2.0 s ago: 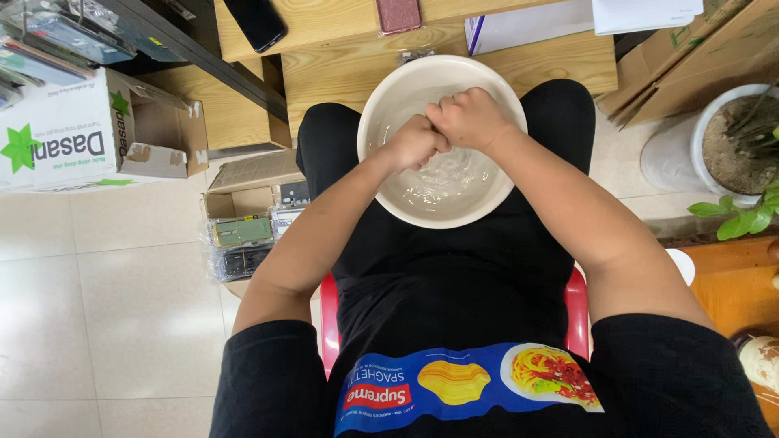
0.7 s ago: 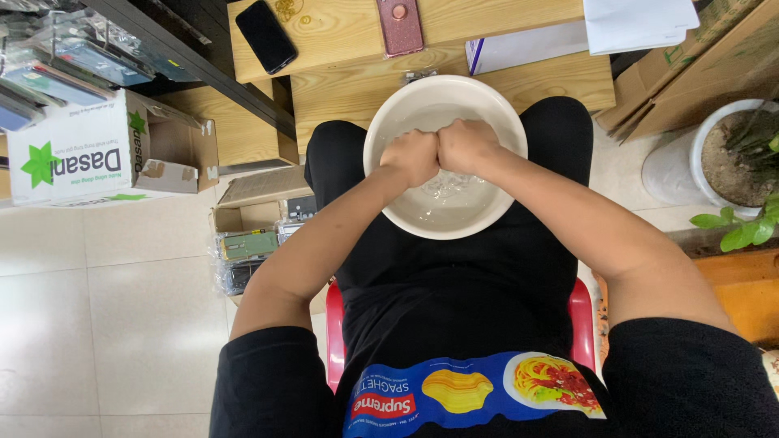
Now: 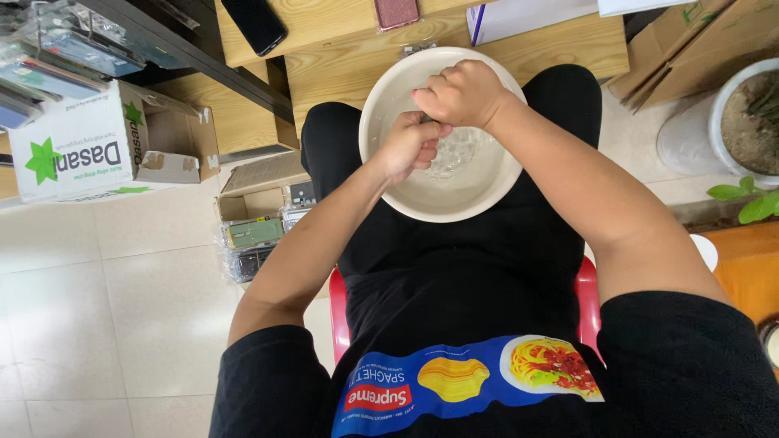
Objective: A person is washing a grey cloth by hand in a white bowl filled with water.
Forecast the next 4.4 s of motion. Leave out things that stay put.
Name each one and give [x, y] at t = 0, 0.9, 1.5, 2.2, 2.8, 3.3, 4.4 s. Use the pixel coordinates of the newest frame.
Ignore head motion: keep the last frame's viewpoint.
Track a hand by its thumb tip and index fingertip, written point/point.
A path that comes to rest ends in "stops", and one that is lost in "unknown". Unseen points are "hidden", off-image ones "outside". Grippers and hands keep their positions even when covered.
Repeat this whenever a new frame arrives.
grey cloth: [426, 119] [446, 133] hidden hidden [452, 119] hidden [418, 90]
left hand: [450, 135]/[431, 136] [441, 148]/[461, 128] [415, 125]/[420, 126] [440, 114]/[430, 120] [427, 154]/[447, 108] [422, 110]/[421, 104] [444, 116]/[421, 107]
right hand: [436, 87]/[444, 110] [442, 177]/[459, 162] [441, 119]/[440, 120] [437, 68]/[436, 88] [445, 153]/[468, 148] [431, 146]/[444, 139] [439, 57]/[437, 78]

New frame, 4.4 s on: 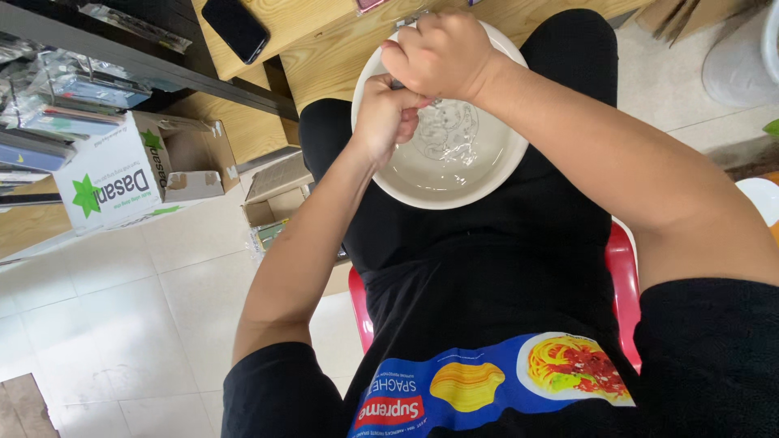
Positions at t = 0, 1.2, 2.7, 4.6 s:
grey cloth: [397, 84] [431, 89] [425, 44] [413, 172]
left hand: [429, 106]/[403, 102] [424, 81]/[433, 120] [409, 88]/[387, 55] [394, 178]/[396, 142]
right hand: [414, 44]/[415, 68] [409, 94]/[433, 96] [440, 27]/outside [424, 177]/[416, 142]

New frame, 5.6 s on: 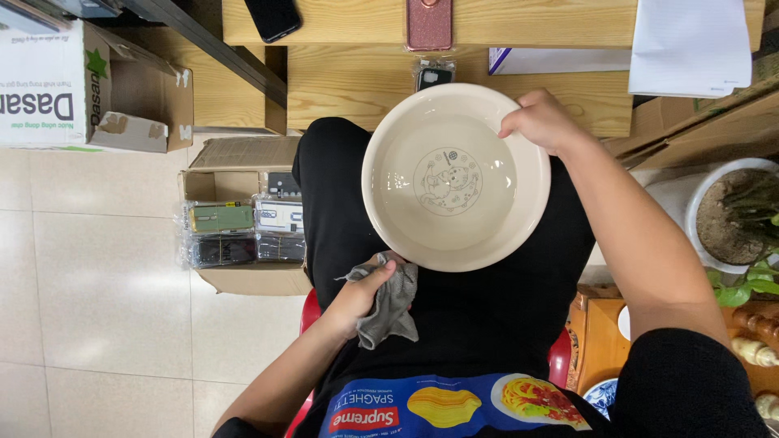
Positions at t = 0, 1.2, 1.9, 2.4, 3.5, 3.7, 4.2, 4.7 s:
grey cloth: [387, 302] [388, 137] [456, 172] [448, 158] [427, 12] [425, 22] outside [473, 54]
white bowl: [455, 178] [653, 204] [605, 197] [588, 195] [593, 160] stops
left hand: [394, 265]/[409, 266] [382, 122]/[395, 110] [451, 172]/[461, 160] [447, 163]/[454, 144] [427, 2]/outside [417, 4]/outside [450, 29]/outside [426, 18]/[424, 38]
right hand: [502, 140]/[518, 133] [703, 252]/[701, 231] [597, 235]/[604, 240] [566, 226]/[568, 232] [439, 44]/[449, 14] [463, 4]/[458, 10] [480, 27]/outside [498, 38]/[508, 17]

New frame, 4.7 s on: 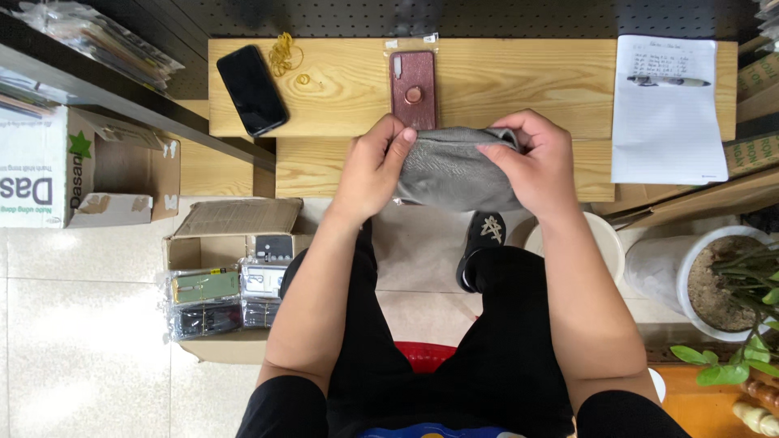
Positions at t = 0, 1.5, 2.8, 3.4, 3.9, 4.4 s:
grey cloth: [458, 167] [447, 160] [457, 134] [470, 195] [439, 151] [437, 180]
left hand: [409, 137]/[408, 152] [301, 102]/[394, 105] [353, 119]/[352, 101] [452, 208]/[459, 149] [417, 144]/[413, 141] [412, 172]/[395, 157]
right hand: [482, 151]/[491, 132] [550, 112]/[541, 100] [563, 127]/[558, 110] [479, 174]/[462, 165] [474, 178]/[481, 170] [475, 161]/[486, 144]

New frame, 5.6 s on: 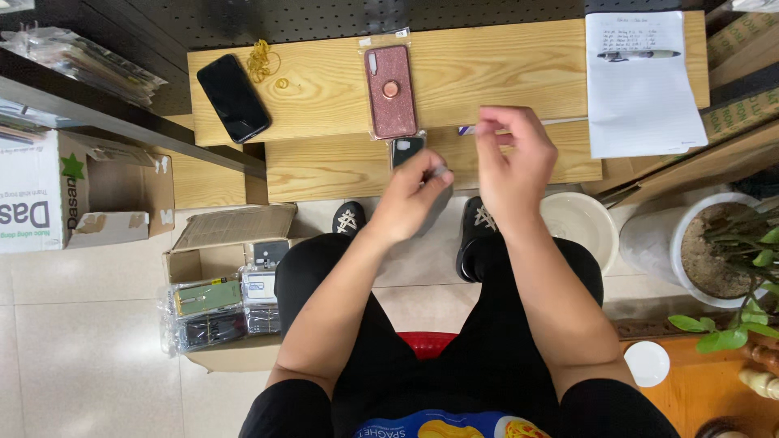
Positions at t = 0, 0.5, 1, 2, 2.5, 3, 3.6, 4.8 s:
grey cloth: [432, 197] [412, 166] [406, 172] [398, 125] [423, 126] [432, 129] [432, 131] [426, 142]
left hand: [450, 182]/[446, 182] [409, 159]/[402, 160] [400, 150]/[390, 155] [296, 111]/[295, 114] [312, 114]/[313, 116] [332, 115]/[331, 118] [338, 122]/[340, 126] [438, 167]/[430, 154]
right hand: [485, 141]/[479, 128] outside/[604, 428] [550, 313]/[530, 348] [488, 133]/[493, 122] [515, 112]/[528, 110] [532, 102]/[543, 101] [520, 95]/[533, 106] [434, 163]/[444, 152]

